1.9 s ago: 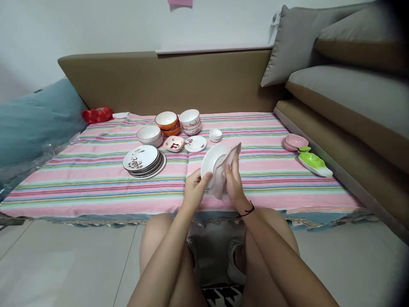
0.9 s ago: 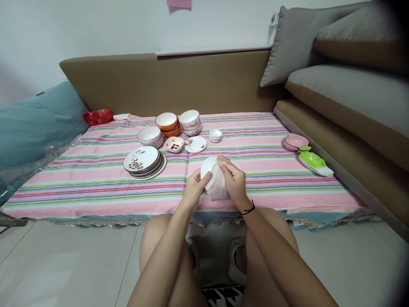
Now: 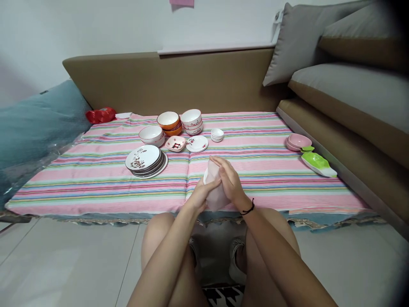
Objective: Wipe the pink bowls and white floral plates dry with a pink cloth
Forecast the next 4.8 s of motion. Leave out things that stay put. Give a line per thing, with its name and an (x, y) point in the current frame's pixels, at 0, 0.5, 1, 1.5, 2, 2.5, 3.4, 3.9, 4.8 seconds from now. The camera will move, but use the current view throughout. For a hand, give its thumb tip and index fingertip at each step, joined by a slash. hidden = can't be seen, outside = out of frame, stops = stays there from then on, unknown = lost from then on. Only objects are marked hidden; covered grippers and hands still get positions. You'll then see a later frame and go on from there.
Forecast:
white plate: (208, 177) (204, 175) (205, 176) (207, 176) (205, 177) (209, 178) (204, 170) (211, 179) (212, 182)
pink cloth: (216, 184) (207, 178) (211, 180) (212, 179) (210, 180) (213, 181) (215, 178) (223, 178) (226, 181)
left hand: (220, 176)/(220, 171) (196, 164)/(209, 162) (199, 167)/(218, 166) (198, 166)/(220, 165) (196, 167)/(215, 165) (200, 165)/(217, 163) (185, 162)/(202, 156) (194, 163)/(210, 161) (195, 164)/(210, 162)
right hand: (220, 167)/(211, 157) (201, 185)/(199, 167) (206, 174)/(207, 157) (210, 170)/(211, 155) (207, 174)/(203, 160) (212, 167)/(210, 156) (224, 166)/(220, 150) (231, 160)/(220, 161) (229, 162)/(228, 175)

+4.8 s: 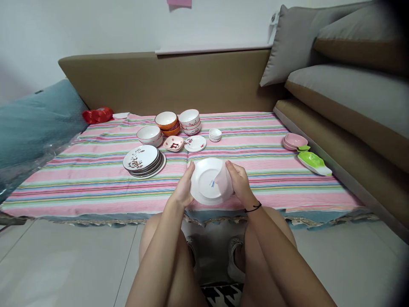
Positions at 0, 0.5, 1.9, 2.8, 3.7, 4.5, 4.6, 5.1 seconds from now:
white plate: (210, 181) (208, 191) (211, 178) (211, 188) (214, 189) (213, 172) (217, 181) (199, 169)
pink cloth: (224, 180) (220, 188) (222, 179) (222, 186) (225, 182) (226, 178) (229, 177) (216, 187)
left hand: (193, 163)/(208, 162) (201, 167)/(211, 173) (196, 163)/(200, 162) (201, 168)/(203, 169) (206, 167)/(205, 175) (196, 165)/(197, 170) (202, 165)/(205, 169) (183, 163)/(189, 163)
right hand: (227, 161)/(226, 174) (212, 172)/(223, 180) (223, 163)/(220, 167) (215, 168)/(217, 177) (222, 163)/(223, 176) (229, 159)/(224, 164) (229, 159)/(225, 167) (215, 167)/(212, 171)

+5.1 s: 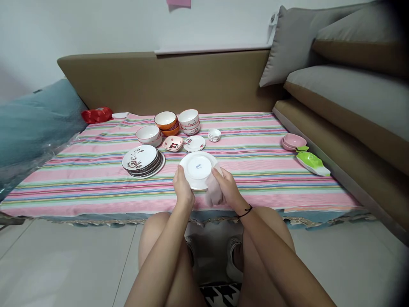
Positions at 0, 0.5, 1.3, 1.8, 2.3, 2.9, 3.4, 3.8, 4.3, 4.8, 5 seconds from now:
white plate: (198, 170) (213, 186) (211, 189) (210, 195) (212, 187) (210, 186) (196, 175) (193, 174) (197, 177) (205, 185) (207, 184)
pink cloth: (215, 187) (225, 183) (214, 175) (214, 182) (214, 173) (214, 172) (196, 157) (194, 160) (202, 164) (209, 169) (210, 170)
left hand: (182, 163)/(188, 163) (204, 167)/(209, 173) (208, 177)/(208, 175) (207, 182)/(209, 178) (206, 175)/(202, 162) (203, 173)/(197, 170) (185, 165)/(179, 163) (182, 165)/(175, 164) (190, 167)/(183, 166) (200, 172)/(193, 169) (202, 172)/(194, 170)
right hand: (214, 167)/(211, 171) (222, 165)/(221, 173) (221, 164)/(219, 165) (217, 168)/(220, 177) (220, 165)/(218, 163) (227, 160)/(222, 161) (219, 168)/(216, 167) (215, 175)/(214, 177) (219, 171)/(214, 174) (223, 165)/(218, 162) (223, 165)/(219, 161)

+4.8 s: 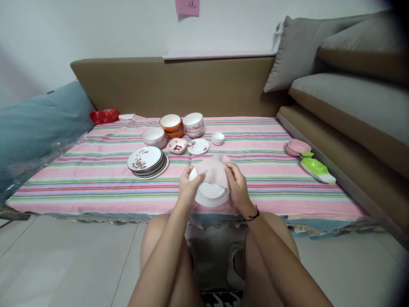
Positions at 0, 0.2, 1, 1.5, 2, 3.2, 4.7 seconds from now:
white plate: (210, 188) (211, 187) (213, 187) (213, 189) (214, 186) (218, 183) (224, 187)
pink cloth: (213, 171) (215, 173) (218, 175) (217, 176) (218, 174) (224, 170) (228, 168)
left hand: (205, 174)/(197, 171) (207, 174)/(198, 173) (203, 168)/(201, 173) (208, 171)/(208, 171) (200, 168)/(197, 181) (199, 167)/(198, 170) (212, 172)/(213, 173)
right hand: (228, 168)/(223, 165) (228, 168)/(223, 165) (230, 166)/(223, 171) (226, 168)/(223, 172) (231, 165)/(222, 171) (234, 162)/(226, 167) (238, 162)/(231, 166)

